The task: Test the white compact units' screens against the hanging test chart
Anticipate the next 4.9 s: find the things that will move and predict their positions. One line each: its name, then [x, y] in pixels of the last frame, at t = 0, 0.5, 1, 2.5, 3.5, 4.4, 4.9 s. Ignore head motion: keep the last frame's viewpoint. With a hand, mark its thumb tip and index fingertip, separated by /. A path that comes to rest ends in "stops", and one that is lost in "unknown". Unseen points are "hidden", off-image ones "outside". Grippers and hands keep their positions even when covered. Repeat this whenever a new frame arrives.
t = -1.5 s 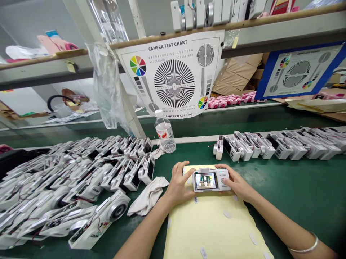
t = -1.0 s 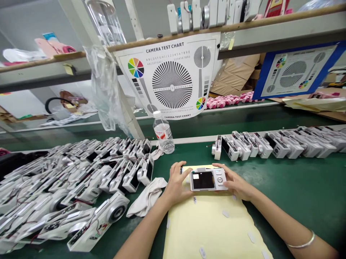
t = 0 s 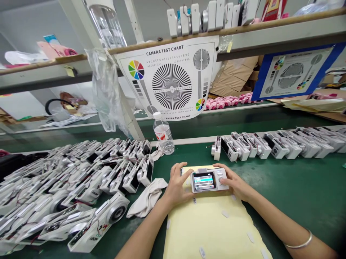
left hand: [196, 190]/[193, 172] [198, 191]/[195, 173] [196, 189]/[193, 171] [199, 192]/[194, 172] [201, 191]/[189, 184] [203, 196]/[194, 175] [205, 199]/[195, 177]
right hand: [219, 180]/[214, 166] [218, 180]/[215, 167] [219, 179]/[214, 166] [221, 170]/[216, 164] [223, 178]/[214, 165] stops

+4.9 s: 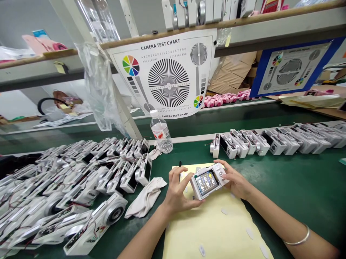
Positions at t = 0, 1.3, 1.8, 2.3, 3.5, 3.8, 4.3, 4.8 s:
white compact camera: [210, 181] [208, 186] [207, 176] [210, 179] [207, 174] [208, 174] [208, 172] [203, 170]
left hand: [204, 197]/[194, 175] [208, 205]/[194, 180] [199, 191]/[191, 177] [202, 195]/[194, 173] [197, 188]/[192, 175] [200, 187]/[195, 179] stops
right hand: [220, 176]/[215, 162] [217, 180]/[212, 169] [223, 177]/[214, 160] [219, 175]/[218, 162] [223, 175]/[216, 157] [223, 171]/[216, 157] [222, 170]/[218, 156] [217, 168]/[216, 170]

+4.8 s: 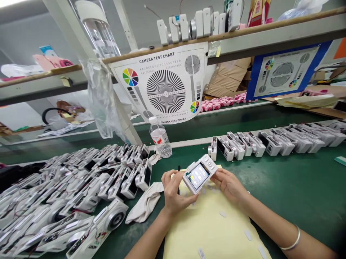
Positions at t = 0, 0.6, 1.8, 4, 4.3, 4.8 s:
white compact camera: [201, 173] [206, 184] [203, 189] [329, 166] stops
white compact camera: [212, 149] [212, 149] [212, 149] [212, 149] [213, 148] [203, 148]
left hand: [197, 188]/[188, 175] [200, 200]/[192, 180] [205, 198]/[193, 175] [265, 147]/[263, 144] [216, 157]/[209, 141] [200, 143]/[202, 144]
right hand: [214, 171]/[214, 173] [217, 174]/[210, 165] [210, 184]/[202, 179] unknown

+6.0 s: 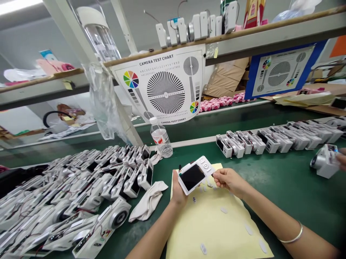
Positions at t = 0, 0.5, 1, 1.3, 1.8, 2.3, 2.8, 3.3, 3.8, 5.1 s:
white compact camera: [195, 175] [200, 177] [205, 182] [203, 176] [210, 176] [212, 184] [213, 187] [212, 185] [212, 185] [205, 177]
left hand: [176, 168]/[193, 163] [185, 173]/[200, 174] [190, 178]/[203, 177] [186, 171]/[205, 176] [207, 196]/[191, 162] [207, 197]/[197, 173] [207, 198]/[198, 177] [207, 199]/[198, 176] [206, 197]/[198, 176] [196, 185]/[191, 170]
right hand: [211, 174]/[217, 180] [215, 166]/[208, 159] [216, 169]/[210, 162] [219, 165]/[209, 158] [222, 162]/[216, 165] [229, 170]/[217, 172] [229, 171]/[217, 174] [227, 170]/[216, 174] [227, 170]/[217, 174] [216, 181]/[212, 166]

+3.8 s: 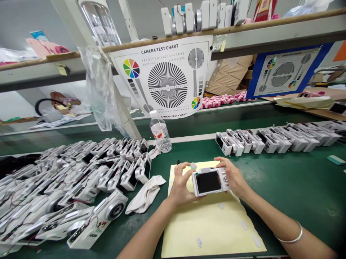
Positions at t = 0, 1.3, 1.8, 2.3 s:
white compact camera: [211, 181] [204, 173] [206, 169] [201, 170]
left hand: [204, 193]/[197, 172] [194, 181]/[190, 166] unknown
right hand: [227, 167]/[216, 171] [214, 177]/[211, 163] [216, 175]/[213, 161] [208, 164]/[204, 159]

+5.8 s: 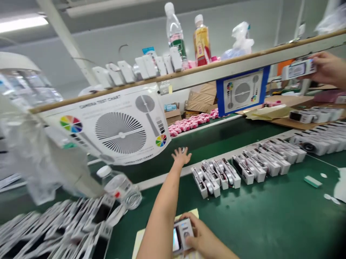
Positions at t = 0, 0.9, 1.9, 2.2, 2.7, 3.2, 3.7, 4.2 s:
white compact camera: hidden [178, 248] [176, 250] [177, 250] [178, 251] [178, 257] outside [178, 250]
left hand: [192, 154]/[189, 151] outside/[164, 233] outside/[164, 240] outside/[165, 240] outside/[165, 239] outside/[159, 249] outside/[155, 257] outside/[163, 241]

